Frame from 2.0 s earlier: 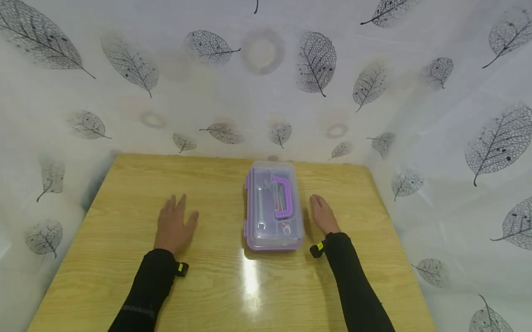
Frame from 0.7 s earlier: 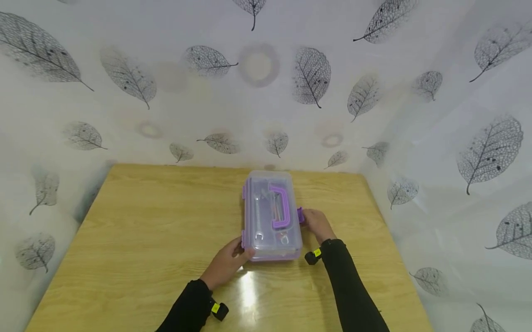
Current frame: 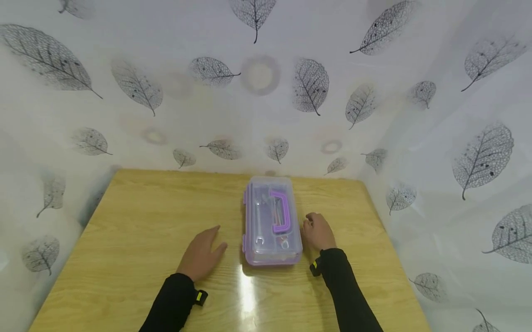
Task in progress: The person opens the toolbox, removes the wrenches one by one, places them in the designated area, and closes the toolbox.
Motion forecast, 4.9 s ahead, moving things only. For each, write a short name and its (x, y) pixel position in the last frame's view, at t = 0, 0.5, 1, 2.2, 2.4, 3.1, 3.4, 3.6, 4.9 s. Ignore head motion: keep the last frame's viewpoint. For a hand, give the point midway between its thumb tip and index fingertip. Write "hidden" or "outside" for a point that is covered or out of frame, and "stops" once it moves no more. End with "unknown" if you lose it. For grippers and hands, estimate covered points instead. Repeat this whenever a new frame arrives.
purple toolbox with clear lid: (272, 221) (272, 221) (272, 221) (259, 221) (255, 223) (245, 222) (245, 219) (244, 220) (226, 222)
left hand: (222, 235) (191, 222) (220, 235) (190, 246) (185, 249) (195, 222) (203, 218) (198, 219) (166, 234)
right hand: (304, 219) (312, 210) (299, 213) (272, 190) (255, 188) (223, 192) (279, 188) (295, 204) (273, 220)

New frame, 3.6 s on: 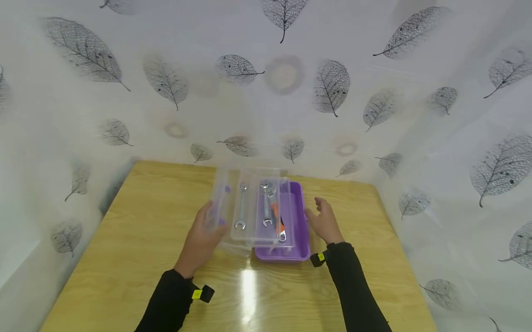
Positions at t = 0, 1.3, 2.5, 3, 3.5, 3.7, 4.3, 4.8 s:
purple toolbox with clear lid: (260, 216) (240, 217) stops
orange-handled adjustable wrench: (277, 213) (277, 213) (277, 213) (277, 213) (280, 207) (277, 206) (271, 204) (288, 203)
left hand: (217, 213) (183, 226) (203, 206) (241, 227) (250, 228) (250, 229) (251, 219) (263, 224)
right hand: (309, 203) (286, 218) (299, 204) (306, 208) (303, 214) (301, 216) (299, 217) (280, 219)

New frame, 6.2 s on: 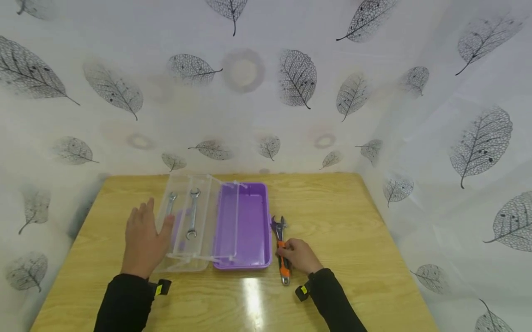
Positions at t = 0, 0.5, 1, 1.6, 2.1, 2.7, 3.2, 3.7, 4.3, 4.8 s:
silver open-ended wrench: (193, 214) (193, 214) (193, 214) (193, 214) (194, 213) (194, 215) (190, 211) (250, 226) (307, 240) (301, 250)
left hand: (159, 208) (167, 207) (189, 219) (192, 221) (194, 224) (189, 229) (181, 221) (242, 238) (199, 221) (152, 215)
right hand: (280, 254) (282, 252) (290, 216) (292, 213) (295, 220) (295, 223) (280, 220) (256, 232) (304, 238) (302, 249)

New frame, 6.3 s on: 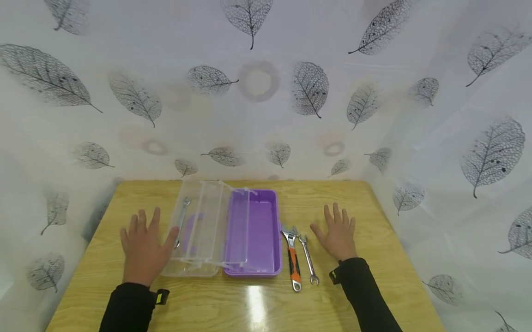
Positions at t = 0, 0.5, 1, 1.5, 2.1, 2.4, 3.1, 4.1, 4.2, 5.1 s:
silver open-ended wrench: (181, 222) (181, 222) (184, 223) (182, 226) (266, 243) (286, 254) (326, 259) (322, 254) stops
left hand: (165, 219) (173, 223) (182, 239) (177, 240) (252, 257) (260, 263) (132, 234) (153, 239) (155, 238) (163, 266)
right hand: (318, 216) (318, 220) (317, 225) (307, 226) (267, 251) (289, 251) (326, 254) (318, 221) (315, 221) (275, 227)

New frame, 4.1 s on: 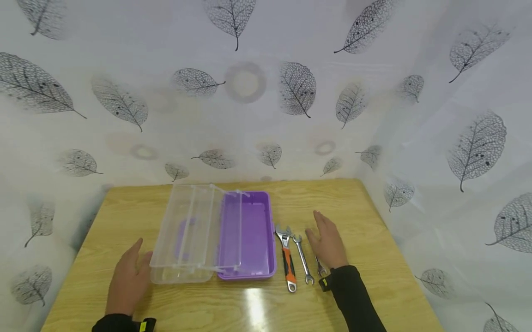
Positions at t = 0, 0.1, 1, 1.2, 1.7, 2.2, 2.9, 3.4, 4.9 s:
purple toolbox with clear lid: (217, 233) (217, 233) (216, 233) (217, 232) (223, 232) (238, 237) (236, 239) (228, 245) (231, 245)
left hand: (142, 245) (145, 245) (154, 273) (149, 262) (169, 238) (236, 264) (204, 240) (199, 259) (206, 248)
right hand: (310, 221) (307, 221) (267, 228) (269, 230) (264, 235) (271, 236) (269, 219) (254, 220) (258, 236)

